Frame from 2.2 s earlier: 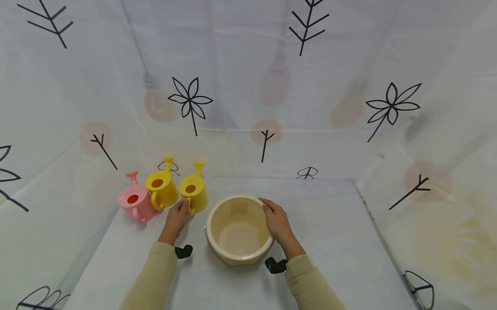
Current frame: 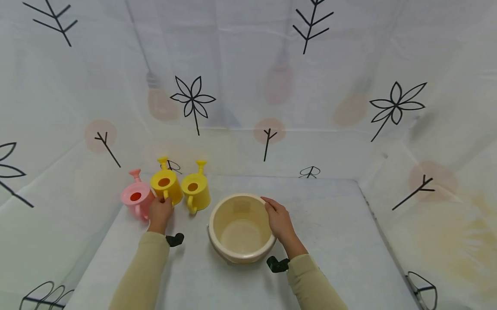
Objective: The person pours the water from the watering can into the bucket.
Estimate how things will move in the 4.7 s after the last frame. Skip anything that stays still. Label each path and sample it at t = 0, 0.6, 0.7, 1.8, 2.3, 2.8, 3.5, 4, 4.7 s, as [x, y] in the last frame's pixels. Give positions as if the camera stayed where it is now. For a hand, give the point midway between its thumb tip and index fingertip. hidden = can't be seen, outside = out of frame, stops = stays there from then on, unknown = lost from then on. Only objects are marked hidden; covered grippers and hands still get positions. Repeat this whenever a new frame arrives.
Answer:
yellow watering can: [166, 187] [166, 186] [166, 187] [167, 193] [164, 195] [163, 194] [161, 197] [171, 203] [180, 210]
left hand: [173, 200] [174, 194] [174, 194] [171, 200] [168, 203] [164, 204] [158, 208] [163, 215] [166, 218]

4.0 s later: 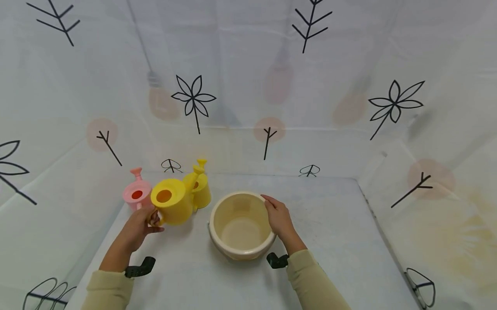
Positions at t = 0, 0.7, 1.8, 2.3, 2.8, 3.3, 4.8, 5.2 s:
yellow watering can: [172, 201] [181, 207] [190, 215] [192, 212] [194, 210] stops
left hand: [164, 213] [168, 215] [176, 217] [180, 212] [185, 208] [186, 208] [191, 207] [192, 207]

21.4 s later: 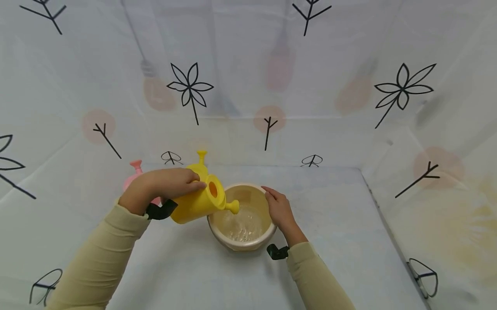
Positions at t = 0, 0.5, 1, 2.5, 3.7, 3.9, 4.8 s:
yellow watering can: [199, 200] [195, 201] [191, 203] [187, 206] [164, 191] [161, 189] [162, 182]
left hand: [206, 192] [202, 192] [186, 201] [173, 208] [153, 200] [151, 198] [160, 190]

